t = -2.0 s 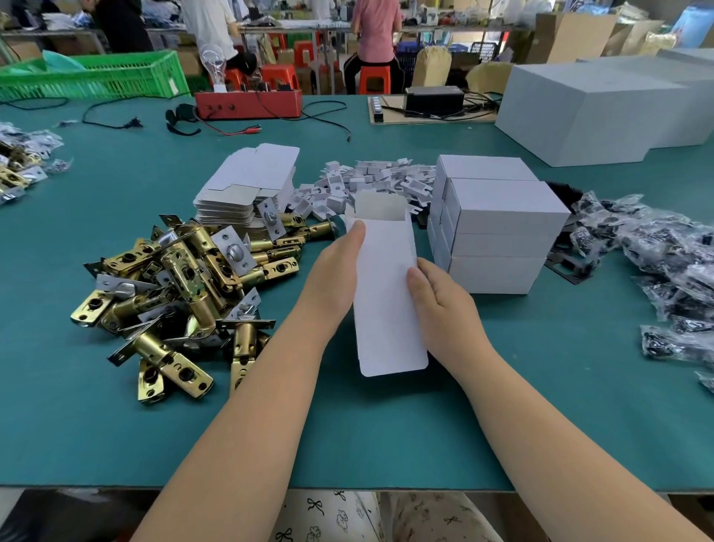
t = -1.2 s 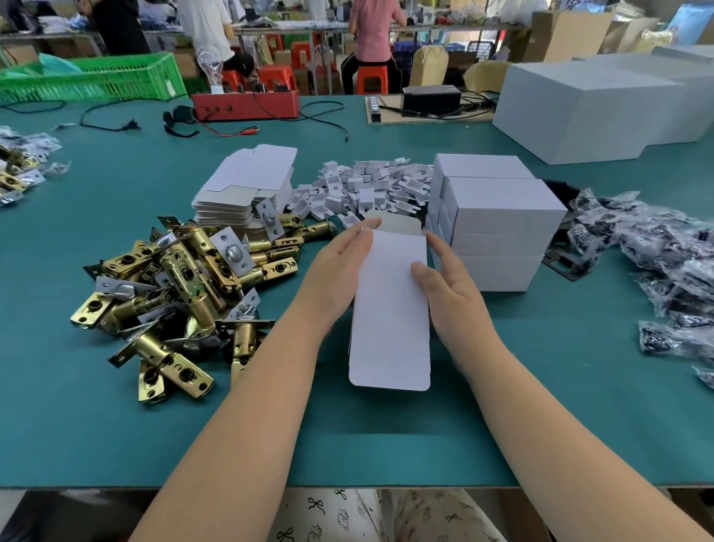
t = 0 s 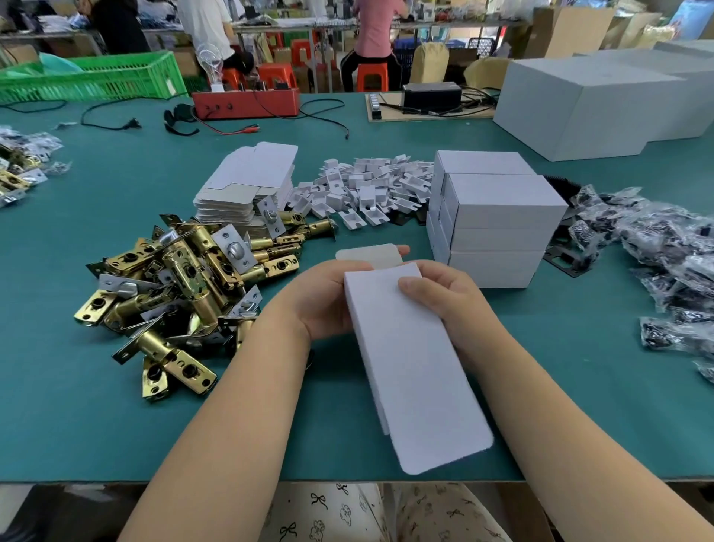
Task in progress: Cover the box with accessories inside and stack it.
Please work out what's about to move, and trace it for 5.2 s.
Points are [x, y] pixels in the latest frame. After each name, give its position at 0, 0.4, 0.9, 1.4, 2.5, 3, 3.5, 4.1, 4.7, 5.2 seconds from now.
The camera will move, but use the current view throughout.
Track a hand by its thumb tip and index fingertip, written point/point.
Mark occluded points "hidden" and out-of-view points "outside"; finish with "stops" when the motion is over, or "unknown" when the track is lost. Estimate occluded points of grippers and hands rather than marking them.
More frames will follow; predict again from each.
white cardboard box: [411, 355] [410, 287] [390, 242] [399, 240] [408, 242] [411, 242] [424, 235] [414, 239] [398, 262] [399, 273]
left hand: [382, 286]/[406, 268] [361, 237]/[370, 234] [296, 190]/[347, 186] [340, 214]/[353, 214] [334, 219]/[354, 211] [350, 225]/[362, 209] [353, 222]/[361, 194] [349, 214]/[367, 205] [382, 239]/[377, 234] [372, 225]/[386, 260]
right hand: [394, 285]/[385, 280] [433, 242]/[405, 252] [423, 255]/[414, 262] [424, 258]/[418, 253] [442, 261]/[431, 255] [434, 265]/[419, 281] [461, 251]/[455, 245] [445, 247]/[440, 247] [412, 259]/[417, 249] [408, 278]/[410, 228]

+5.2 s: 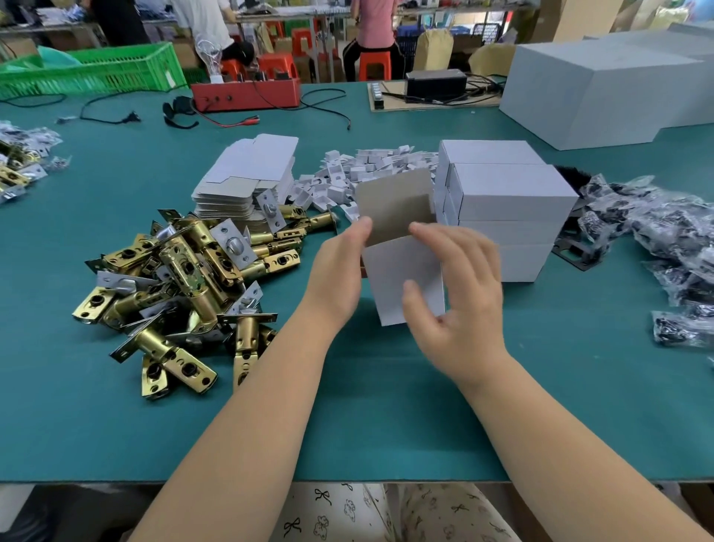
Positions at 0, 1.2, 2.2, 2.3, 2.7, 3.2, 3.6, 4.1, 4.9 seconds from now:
white cardboard box: [402, 268] [415, 276] [417, 291] [417, 291] [411, 290] [412, 290] [413, 287] [413, 290] [417, 292]
brass door latches: [277, 210] [277, 210] [277, 210] [277, 210] [277, 210] [277, 210] [268, 193] [266, 192] [468, 170]
left hand: [374, 219]/[389, 255] [381, 241]/[406, 195] [430, 250]/[401, 252] [428, 249]/[401, 252] [395, 207]/[410, 253] [319, 200]/[325, 187] [307, 211]/[310, 198] [303, 191]/[308, 181] [437, 182]/[425, 100]
right hand: [412, 273]/[413, 221] [468, 250]/[467, 209] [461, 244]/[432, 250] [454, 240]/[434, 252] [434, 248]/[425, 248] [436, 250]/[428, 250] [438, 253]/[426, 247] [440, 255]/[427, 250] [415, 256]/[434, 234]

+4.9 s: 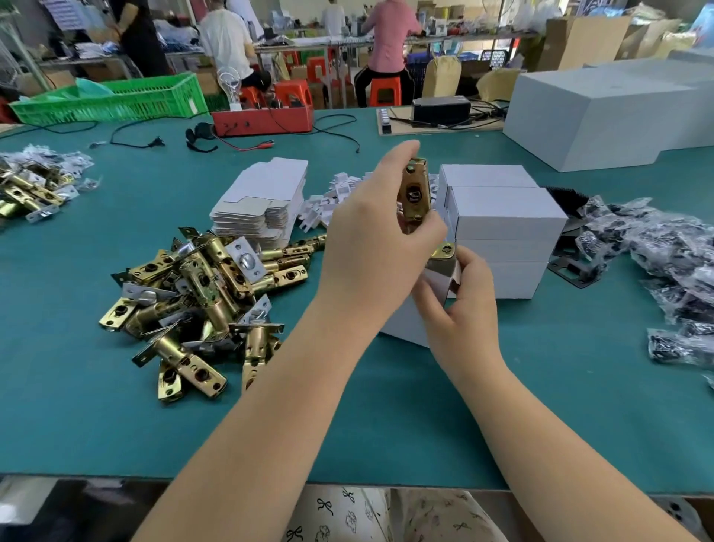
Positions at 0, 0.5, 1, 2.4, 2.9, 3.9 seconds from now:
white cardboard box: [415, 306] [416, 307] [404, 294] [405, 298] [411, 300] [415, 295]
brass door latches: hidden [412, 234] [402, 259] hidden hidden hidden
left hand: [429, 205]/[418, 134] [426, 231]/[415, 167] [384, 213]/[381, 196] [416, 201]/[421, 215] [437, 238]/[433, 221] [398, 251]/[404, 267]
right hand: [413, 272]/[431, 251] [414, 277]/[435, 248] [415, 273]/[430, 247] [420, 273]/[434, 248] [419, 273]/[432, 244] [549, 277]/[565, 268]

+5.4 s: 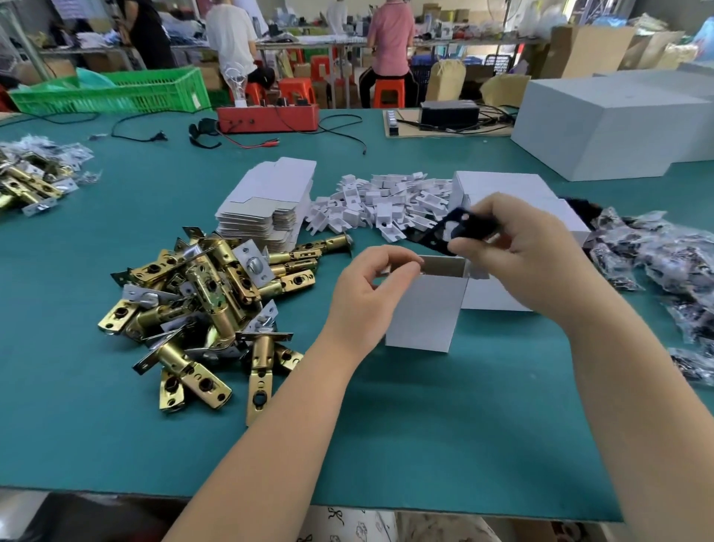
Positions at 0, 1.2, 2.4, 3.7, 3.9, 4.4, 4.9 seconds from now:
small bag of screws: hidden [626, 282] [440, 254] hidden hidden hidden hidden
left hand: [414, 260]/[428, 261] [402, 260]/[427, 248] [403, 261]/[428, 249] [409, 272]/[433, 237] [407, 270]/[440, 251] [422, 279]/[425, 241] [422, 263]/[431, 249]
right hand: [446, 245]/[457, 237] [595, 299]/[613, 284] [435, 258]/[435, 240] [463, 267]/[498, 217] [464, 269]/[453, 246] [447, 284]/[436, 267] [456, 263]/[448, 253]

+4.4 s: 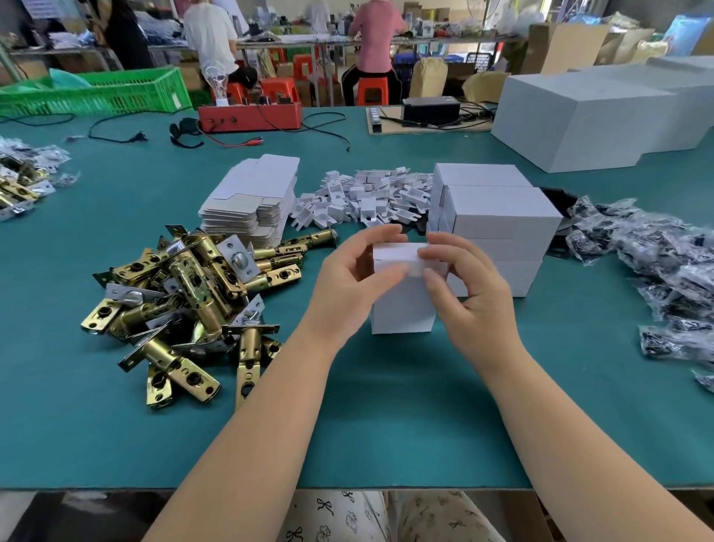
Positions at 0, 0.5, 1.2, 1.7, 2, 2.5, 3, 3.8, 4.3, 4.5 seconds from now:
white cardboard box: [404, 291] [408, 287] [420, 292] [411, 282] [422, 296] [509, 329] [503, 315] [495, 306] stops
left hand: [403, 266]/[405, 230] [403, 250]/[411, 237] [399, 273]/[409, 251] [392, 261]/[393, 234] [392, 270]/[381, 257] [461, 331]/[440, 321] [468, 319]/[444, 301] [453, 314]/[448, 293] [427, 289]/[428, 273] [360, 239]/[352, 222]
right hand: [428, 271]/[417, 254] [436, 250]/[427, 240] [417, 284]/[419, 251] [401, 300]/[434, 228] [444, 300]/[461, 278] [530, 303]/[527, 302] [513, 286]/[510, 284] [527, 280]/[529, 261] [506, 285]/[511, 260] [447, 307]/[437, 298]

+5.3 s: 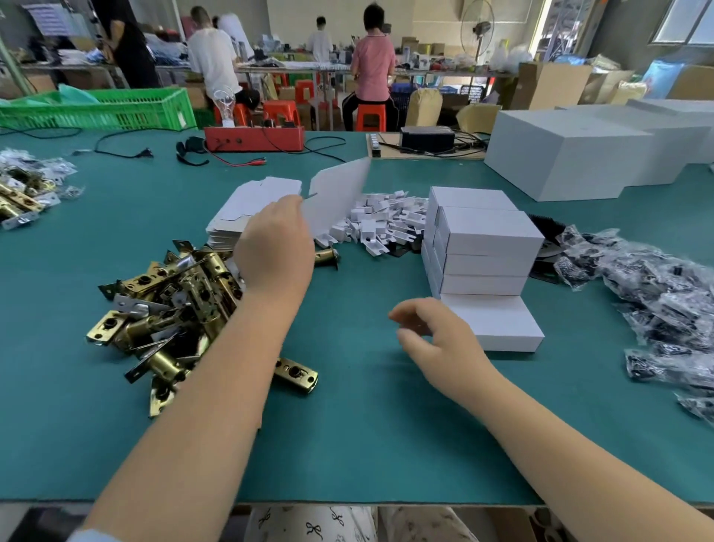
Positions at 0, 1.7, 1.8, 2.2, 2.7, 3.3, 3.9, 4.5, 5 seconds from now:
flat white box blank: [329, 199] [366, 303] [362, 303] [362, 308] [365, 310] [375, 308] [380, 318] [383, 337] [393, 315]
left hand: [283, 206]/[290, 197] [348, 254]/[402, 271] [346, 257]/[403, 272] unknown
right hand: [399, 331]/[386, 322] [383, 314]/[392, 285] [363, 334]/[377, 288] [361, 337]/[370, 283] [364, 336]/[367, 292] [411, 329]/[385, 282] [406, 294]/[400, 305] [414, 293]/[426, 327] [428, 290]/[421, 307]

